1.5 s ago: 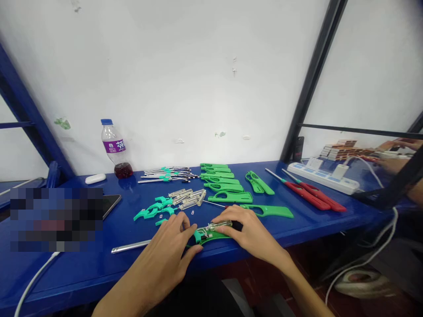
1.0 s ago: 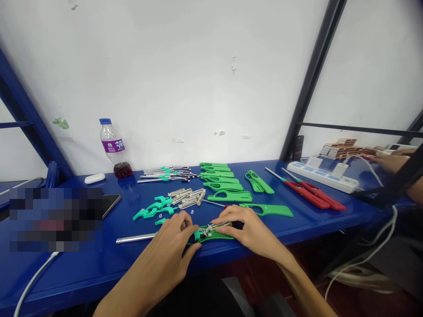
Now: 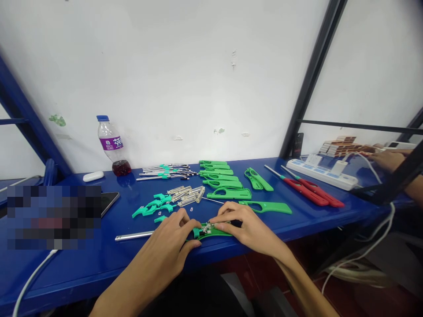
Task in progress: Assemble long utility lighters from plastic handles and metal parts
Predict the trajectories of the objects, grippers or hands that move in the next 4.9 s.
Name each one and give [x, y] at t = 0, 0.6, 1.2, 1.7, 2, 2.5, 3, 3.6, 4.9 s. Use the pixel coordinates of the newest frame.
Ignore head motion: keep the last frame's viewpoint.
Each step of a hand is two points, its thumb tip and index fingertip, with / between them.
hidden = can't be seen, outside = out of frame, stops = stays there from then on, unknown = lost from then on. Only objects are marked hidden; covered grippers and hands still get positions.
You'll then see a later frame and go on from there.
left hand: [193, 236]/[202, 231] [195, 236]/[202, 234] [193, 238]/[201, 232] [193, 237]/[202, 230] [194, 237]/[204, 230] [194, 237]/[203, 231] [198, 232]/[204, 221] [197, 222]/[199, 228] [200, 236]/[206, 227]

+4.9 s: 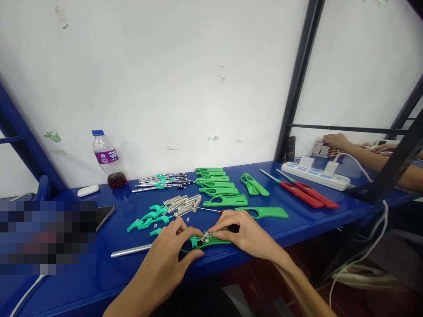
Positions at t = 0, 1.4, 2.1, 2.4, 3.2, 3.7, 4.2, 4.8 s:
green lighter body with metal tube: [196, 241] [197, 240] [197, 237] [197, 236] [188, 241] stops
green plastic handle cover: [264, 212] [264, 212] [258, 211] [264, 212] [205, 232] stops
left hand: [198, 248]/[203, 238] [194, 246]/[208, 236] [196, 241]/[206, 231] [196, 243]/[202, 223] [173, 236]/[179, 229] [174, 237]/[179, 236] [173, 237]/[177, 247] [167, 246]/[177, 252]
right hand: [211, 235]/[206, 234] [213, 233]/[213, 235] [248, 210]/[241, 208] [271, 215]/[264, 208] [214, 233]/[207, 226] [211, 235]/[204, 227] [211, 237]/[202, 231] [211, 242]/[207, 236]

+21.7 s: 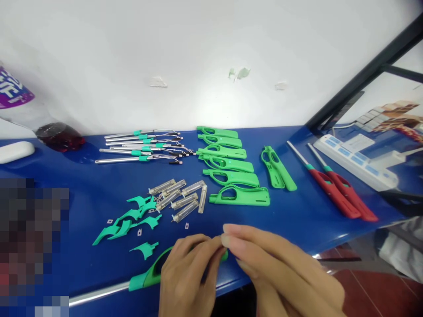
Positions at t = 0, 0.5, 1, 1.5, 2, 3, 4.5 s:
green lighter body with metal tube: [157, 269] [156, 271] [138, 275] [136, 277] stops
green plastic handle cover: [188, 256] [187, 258] [170, 257] stops
red-handled screwdriver: hidden hidden [222, 245] [209, 244] [208, 244] [206, 243] [211, 239]
left hand: [214, 249]/[226, 240] [211, 262]/[222, 243] [196, 258]/[208, 238] [191, 254]/[206, 239] [192, 255]/[205, 242] stops
right hand: [261, 252]/[230, 245] [252, 256]/[222, 240] [236, 246]/[213, 241] [208, 247]/[193, 234] [214, 241]/[187, 241] [216, 247]/[194, 233] [227, 242]/[200, 227]

